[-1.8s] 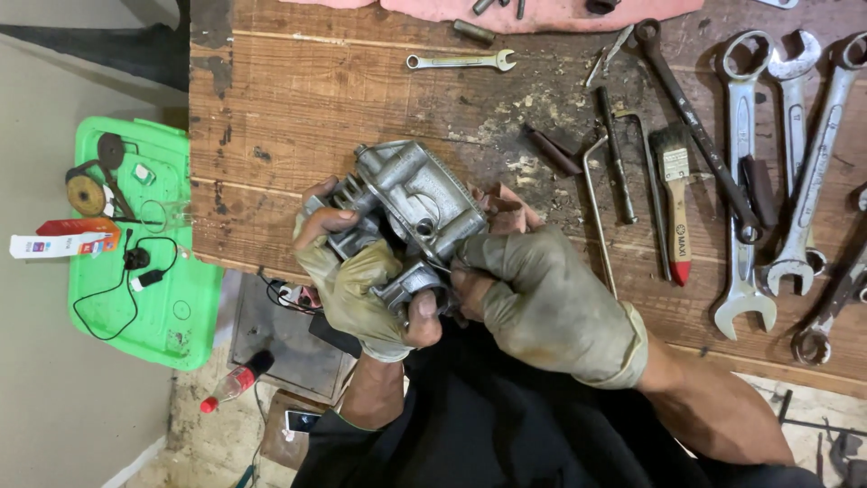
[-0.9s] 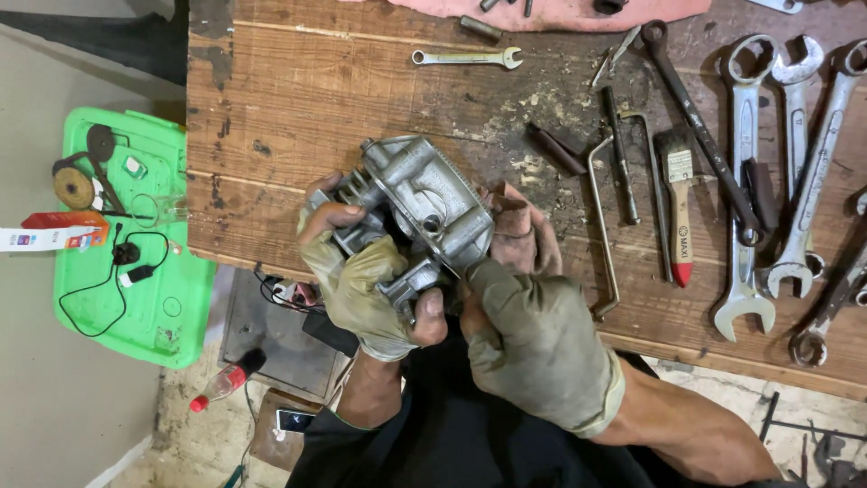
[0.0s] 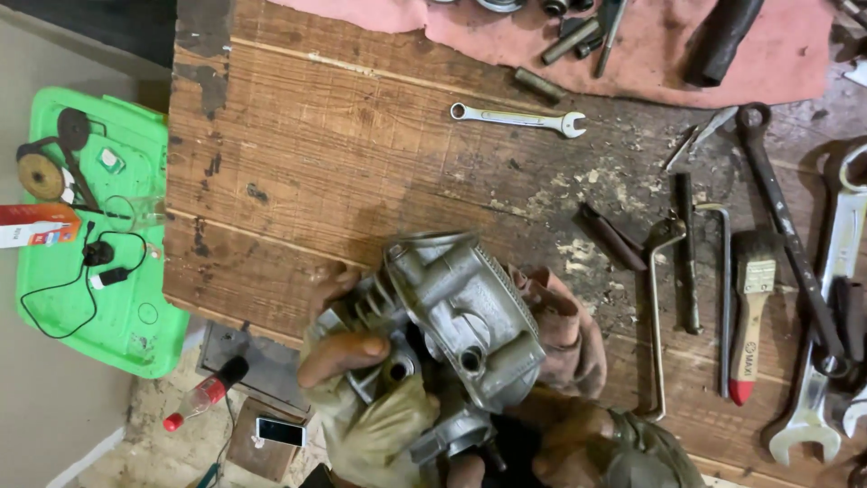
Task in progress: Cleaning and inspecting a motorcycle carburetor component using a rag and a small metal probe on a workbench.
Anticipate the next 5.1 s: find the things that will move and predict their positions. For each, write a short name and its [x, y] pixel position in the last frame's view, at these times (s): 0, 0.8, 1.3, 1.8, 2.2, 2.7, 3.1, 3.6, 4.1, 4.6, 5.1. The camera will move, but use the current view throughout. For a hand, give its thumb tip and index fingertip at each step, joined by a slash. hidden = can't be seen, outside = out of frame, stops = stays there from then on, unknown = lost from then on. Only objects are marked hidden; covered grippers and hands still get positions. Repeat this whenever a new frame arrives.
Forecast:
silver cast-metal engine component: [440, 342] [448, 357] [471, 364] [459, 356] [450, 354] [455, 328] [444, 315] [437, 328] [439, 357] [441, 353] [447, 344]
thin metal probe: [521, 441] [529, 409] [559, 438] [593, 471] [703, 474] [705, 407] [602, 364] [543, 307] [559, 339] [569, 338] [531, 314]
left hand: [480, 458]/[400, 331] [459, 434]/[418, 335] [483, 465]/[425, 357] [467, 463]/[427, 369] [451, 389]/[432, 309] [491, 327]/[485, 273] [490, 328]/[463, 261] [463, 296]/[448, 279] [448, 327]/[438, 293] [453, 334]/[443, 297] [453, 321]/[440, 291]
right hand: [566, 428]/[556, 411] [576, 430]/[566, 427] [557, 432]/[537, 417] outside/[571, 387] [648, 469]/[619, 441] [646, 390]/[612, 391] [543, 311]/[582, 372] [527, 296]/[497, 290] [506, 327]/[493, 340] [521, 335]/[506, 324] [485, 317]/[502, 320]

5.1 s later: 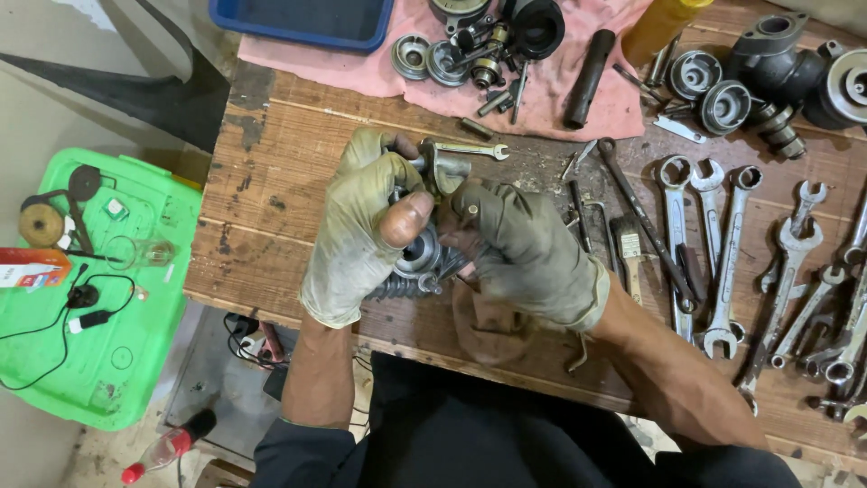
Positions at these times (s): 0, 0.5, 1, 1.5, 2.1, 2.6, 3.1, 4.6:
thin metal probe: [470, 211] [491, 224] [466, 216] [484, 212] [483, 236] [470, 245] [485, 221] [510, 274]
left hand: [427, 192]/[419, 206] [430, 191]/[420, 200] [444, 195]/[431, 201] [441, 193]/[426, 203] [438, 196]/[425, 204] [446, 195]/[431, 203] [457, 198]/[439, 203] [474, 202]/[451, 204]
right hand: [446, 229]/[453, 201] [447, 227]/[455, 217] [439, 269]/[456, 226] [451, 233]/[464, 233] [460, 242]/[472, 248] [454, 243]/[451, 252] [457, 263]/[455, 249] [496, 236]/[469, 236]

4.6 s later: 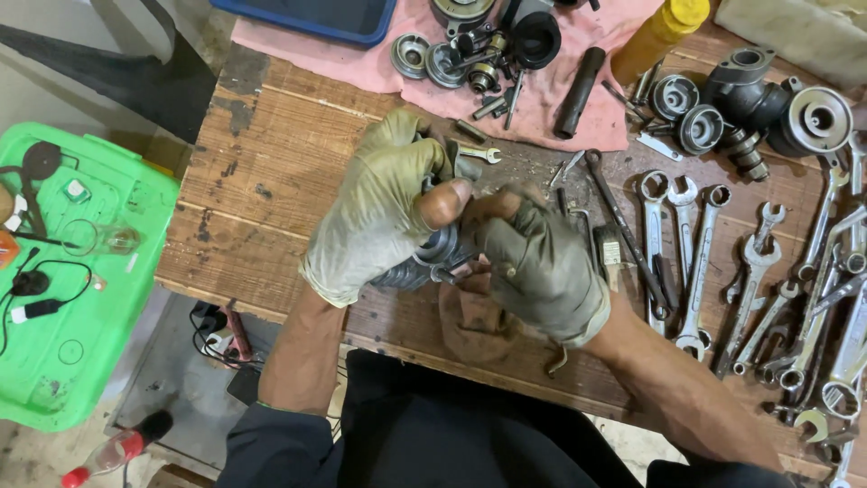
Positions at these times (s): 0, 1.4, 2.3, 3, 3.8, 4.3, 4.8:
silver cast-metal engine component: [436, 220] [452, 171] [480, 202] [476, 217] [473, 216] [466, 202] [456, 183]
thin metal probe: [505, 267] [566, 238] [528, 202] [551, 239] [563, 242] [550, 279] [569, 224]
left hand: [478, 191]/[452, 194] [459, 180]/[447, 188] [510, 207]/[476, 202] [516, 213]/[479, 205] [518, 201]/[468, 201] [499, 210]/[479, 207] [472, 217]/[455, 202]
right hand: [492, 229]/[468, 228] [537, 235]/[528, 246] [508, 237]/[519, 176] [527, 239]/[524, 235] [528, 229]/[527, 230] [510, 278]/[512, 277] [535, 219]/[529, 237]

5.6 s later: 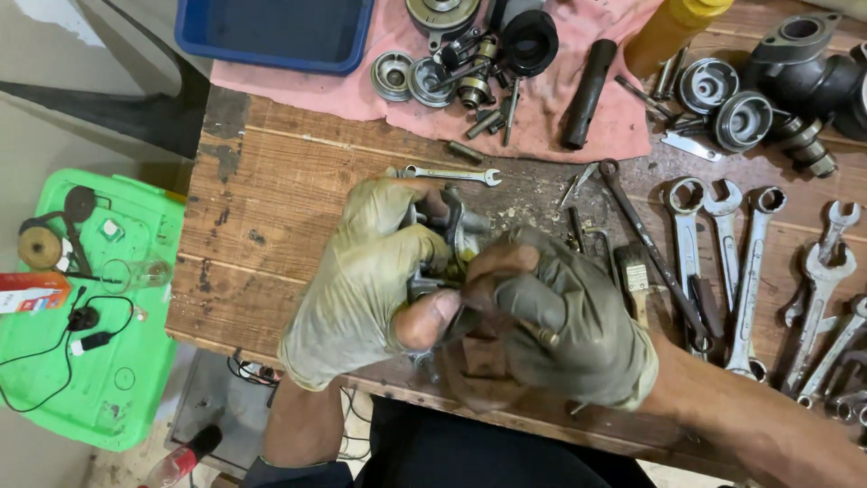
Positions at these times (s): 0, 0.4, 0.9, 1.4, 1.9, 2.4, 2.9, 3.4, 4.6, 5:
silver cast-metal engine component: [439, 264] [454, 295] [462, 299] [454, 295] [460, 310] [453, 309] [429, 299] [450, 310] [466, 318] [459, 318]
thin metal probe: [526, 325] [550, 292] [547, 279] [507, 325] [527, 329] [535, 327] [525, 338] [533, 331] [552, 342] [545, 337]
left hand: [454, 299]/[455, 269] [464, 330]/[474, 268] [451, 348]/[470, 208] [461, 378]/[467, 209] [473, 393]/[486, 239] [456, 362]/[471, 220] [411, 289]/[425, 210] [451, 365]/[474, 218] [486, 414]/[519, 262] [486, 407]/[519, 254]
right hand: [510, 292]/[489, 306] [497, 288]/[509, 299] [492, 279]/[496, 284] [490, 293]/[489, 298] [490, 334]/[495, 321] [478, 360]/[489, 319] [485, 353]/[485, 313] [476, 394]/[486, 334] [471, 394]/[517, 352] [469, 383]/[524, 354]

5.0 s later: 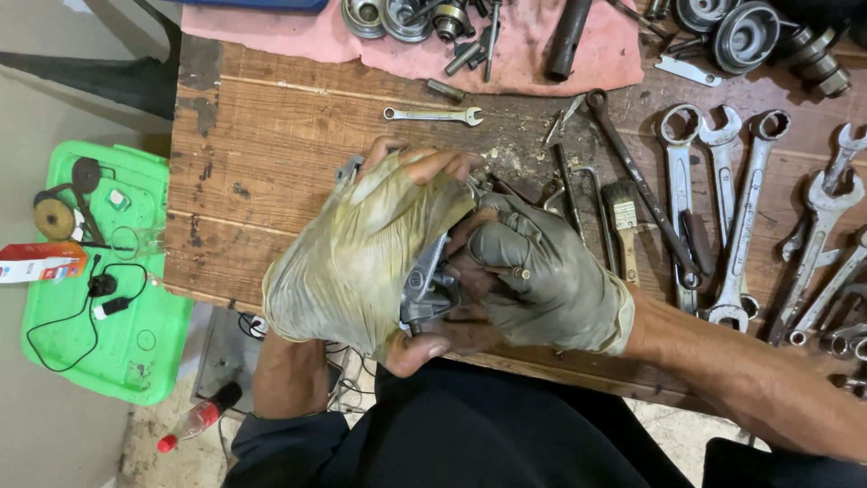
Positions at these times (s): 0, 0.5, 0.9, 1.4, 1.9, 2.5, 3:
left hand: [451, 343]/[484, 189] [450, 352]/[485, 200] [448, 355]/[485, 203] [442, 365]/[478, 213] [439, 364]/[478, 215] [447, 365]/[493, 214] [445, 360]/[494, 211]
right hand: [431, 318]/[486, 289] [442, 296]/[469, 281] [476, 275]/[482, 276] [459, 283]/[468, 277] [454, 280]/[454, 282] [447, 302]/[461, 278] [462, 265]/[463, 266]

